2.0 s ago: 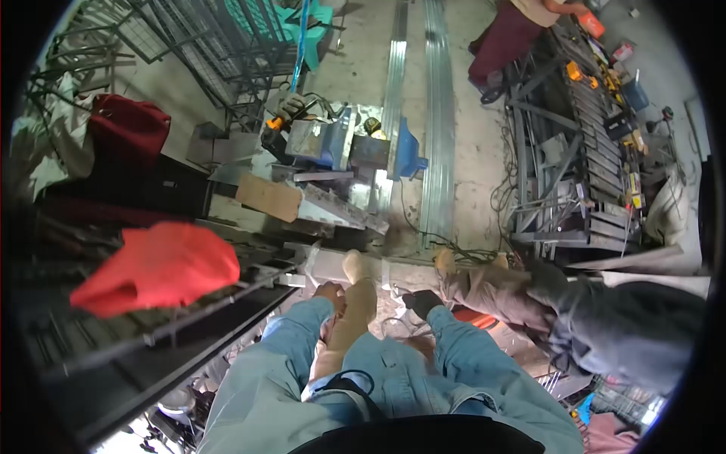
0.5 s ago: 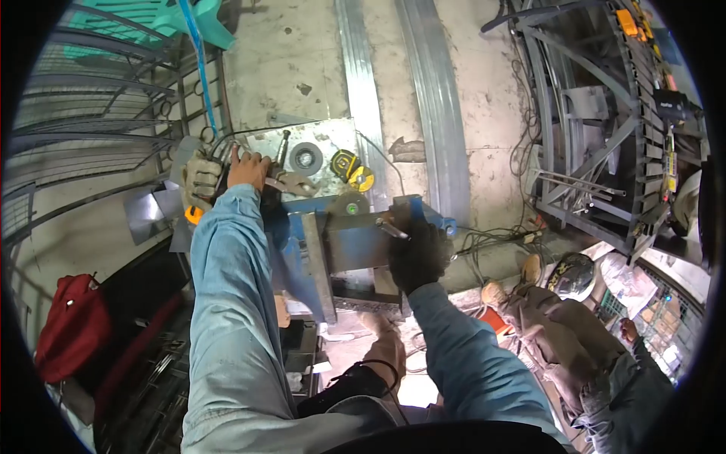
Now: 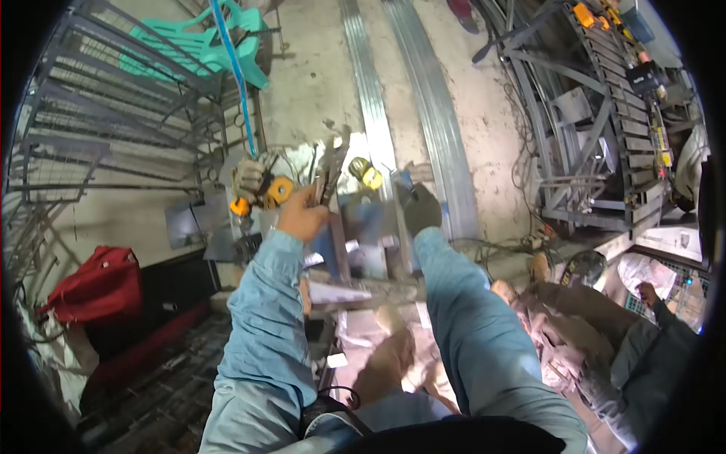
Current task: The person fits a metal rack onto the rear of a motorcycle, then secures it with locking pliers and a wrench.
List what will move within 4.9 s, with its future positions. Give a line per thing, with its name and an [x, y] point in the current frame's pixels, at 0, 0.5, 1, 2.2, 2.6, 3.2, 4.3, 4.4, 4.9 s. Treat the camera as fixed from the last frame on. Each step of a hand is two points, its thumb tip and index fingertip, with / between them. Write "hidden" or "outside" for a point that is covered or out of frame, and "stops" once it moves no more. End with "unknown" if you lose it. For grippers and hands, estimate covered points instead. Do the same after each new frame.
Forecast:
locking pliers with black and yellow grip: [327, 173] [453, 409] outside outside outside outside outside outside outside
silver offset ring wrench: [405, 187] [465, 372] [508, 420] outside outside outside outside outside outside
left hand: [318, 212]/[325, 193] [408, 403]/[419, 398] [446, 450]/[442, 450] outside outside outside outside outside outside
right hand: [404, 197]/[411, 196] [440, 387]/[437, 376] [491, 423]/[490, 418] outside outside outside outside outside outside

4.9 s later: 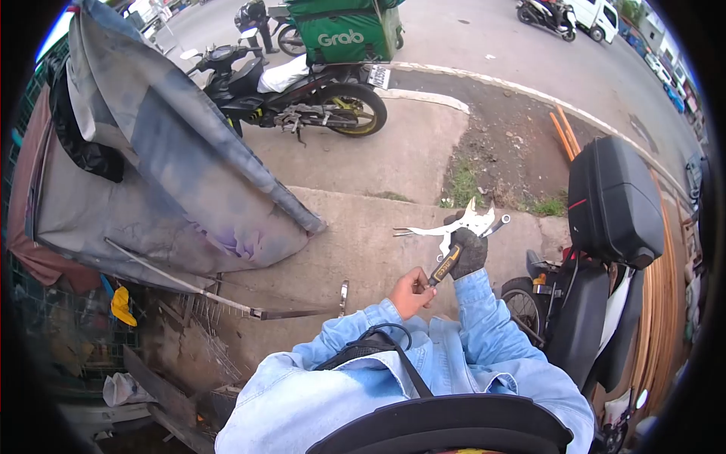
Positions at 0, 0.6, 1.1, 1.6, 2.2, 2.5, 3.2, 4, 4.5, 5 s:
locking pliers with black and yellow grip: [458, 236] [472, 86] [460, 48] [432, 30] [402, 12] [378, 7] [305, 17] [263, 17] [260, 15] [258, 15]
silver offset ring wrench: [488, 232] [485, 81] [471, 44] [438, 25] [405, 7] [381, 5] [307, 17] [267, 15] [263, 12] [260, 12]
left hand: [434, 283]/[430, 289] [458, 108]/[460, 115] [455, 62]/[457, 67] [435, 41]/[436, 43] [409, 20]/[409, 23] [381, 12]/[385, 15] [314, 16]/[317, 18] [265, 22]/[259, 18] [260, 19]/[257, 17] [252, 18]/[256, 20]
right hand: [460, 233]/[461, 216] [470, 82]/[470, 77] [460, 44]/[459, 41] [431, 26]/[428, 25] [401, 10]/[401, 11] [377, 7]/[374, 7] [305, 17]/[304, 21] [263, 17]/[263, 18] [259, 15]/[259, 15] [256, 14]/[258, 14]

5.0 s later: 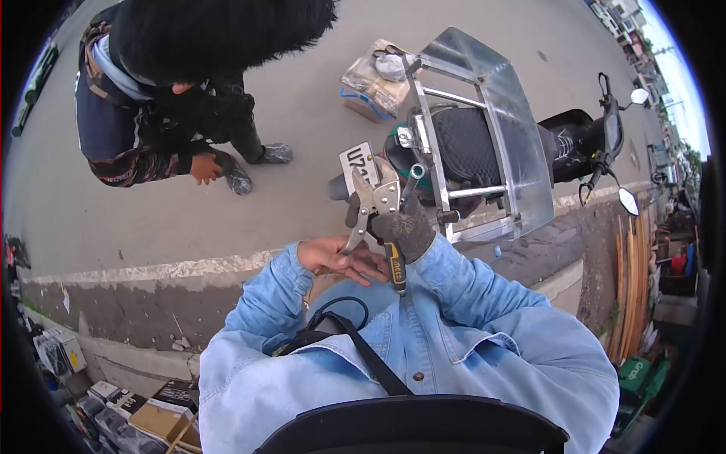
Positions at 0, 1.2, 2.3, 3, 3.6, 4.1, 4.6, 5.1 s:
locking pliers with black and yellow grip: [380, 216] [355, 179] [356, 169] [371, 169] [363, 172] [334, 152] [342, 149] [347, 159]
silver offset ring wrench: [408, 191] [422, 170] [413, 129] [414, 130] [384, 162] [361, 149] [367, 150] [370, 161]
left hand: [348, 264]/[376, 262] [328, 195]/[361, 187] [336, 185]/[359, 185] [356, 187]/[373, 183] [338, 191]/[353, 186] [301, 184]/[313, 208] [305, 183]/[309, 199] [313, 196]/[309, 208]
right hand: [372, 216]/[366, 197] [401, 177]/[407, 168] [394, 142]/[404, 134] [396, 143]/[406, 133] [373, 171]/[366, 173] [336, 150]/[337, 150] [341, 150]/[342, 149] [349, 160]/[351, 161]

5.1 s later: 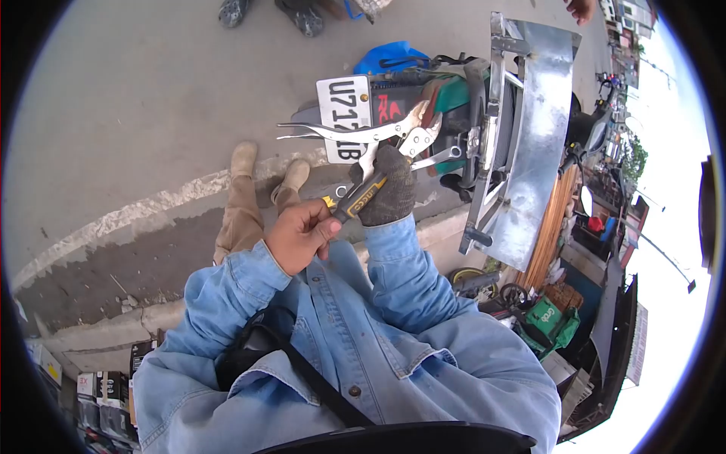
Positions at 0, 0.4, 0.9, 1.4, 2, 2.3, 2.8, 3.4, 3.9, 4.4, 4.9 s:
locking pliers with black and yellow grip: [388, 157] [398, 178] [415, 187] [424, 189] [426, 184] [431, 181] [442, 185] [445, 179] [438, 180] stops
silver offset ring wrench: [420, 165] [432, 184] [454, 190] [463, 193] [467, 191] [461, 194] [523, 172] [496, 169] [486, 179] [518, 175] [504, 166]
left hand: [341, 224]/[328, 235] [314, 140]/[358, 170] [365, 200]/[401, 190] [393, 221]/[416, 195] [417, 233]/[415, 208] [444, 216]/[422, 219] [435, 241]/[426, 230] [429, 231]/[420, 223] [423, 230]/[416, 221] stops
right hand: [386, 153]/[383, 148] [409, 184]/[401, 166] [434, 183]/[415, 173] [428, 190]/[418, 181] [439, 188]/[431, 174] [439, 186]/[427, 175] [524, 198]/[529, 174] [509, 190]/[506, 158] [484, 187]/[494, 156] [521, 204]/[527, 169] [513, 191]/[510, 172]

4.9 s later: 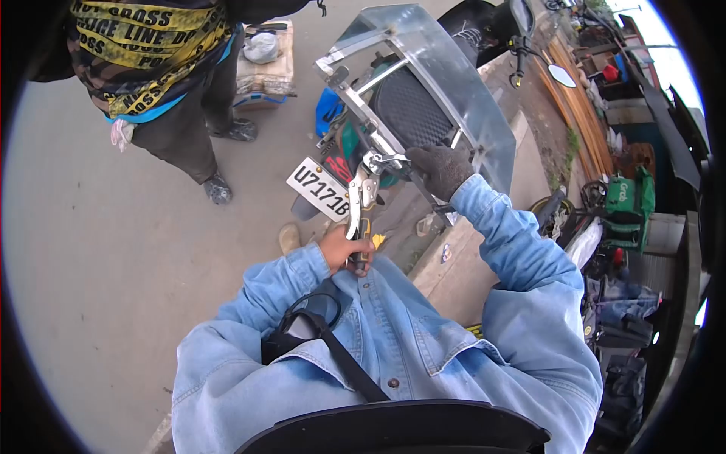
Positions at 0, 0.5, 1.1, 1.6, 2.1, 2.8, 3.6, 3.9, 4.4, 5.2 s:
locking pliers with black and yellow grip: [362, 205] [362, 207] [361, 210] [360, 205] [361, 205] [361, 203] [376, 179] [374, 183] [367, 199] [363, 206]
silver offset ring wrench: [403, 159] [399, 169] [382, 188] [401, 169] [401, 168] [402, 166] [414, 143] [410, 145] [407, 154] [397, 172]
right hand: [425, 169]/[413, 157] [418, 183]/[416, 177] [387, 202]/[384, 209] [421, 183]/[414, 170] [411, 176]/[411, 184] [412, 178]/[422, 186] [427, 156]/[419, 164] [425, 153]/[423, 158] [426, 161]/[425, 162] [419, 197]/[415, 179]

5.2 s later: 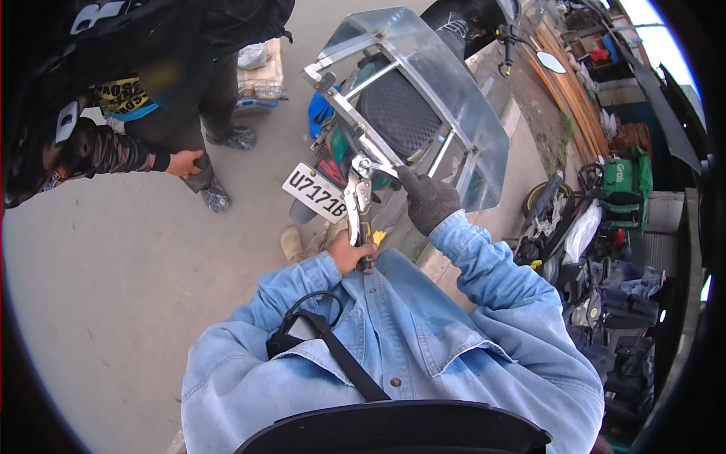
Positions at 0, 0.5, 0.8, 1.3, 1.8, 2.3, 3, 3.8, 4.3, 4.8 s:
silver offset ring wrench: [390, 171] [356, 190] [550, 179] [527, 175] [465, 176] [396, 174] [399, 176] [398, 177] [399, 170] [397, 171]
left hand: [375, 246]/[372, 246] [368, 247]/[369, 231] [374, 248]/[370, 242] [380, 253]/[375, 245] [384, 250]/[378, 243] stops
right hand: [414, 195]/[408, 177] [358, 211]/[359, 206] [503, 186]/[522, 186] [504, 180]/[506, 166] [478, 201]/[481, 172] [424, 204]/[407, 172] [423, 204]/[409, 175] [422, 206]/[408, 176] [432, 192]/[409, 167] [424, 194]/[404, 172]

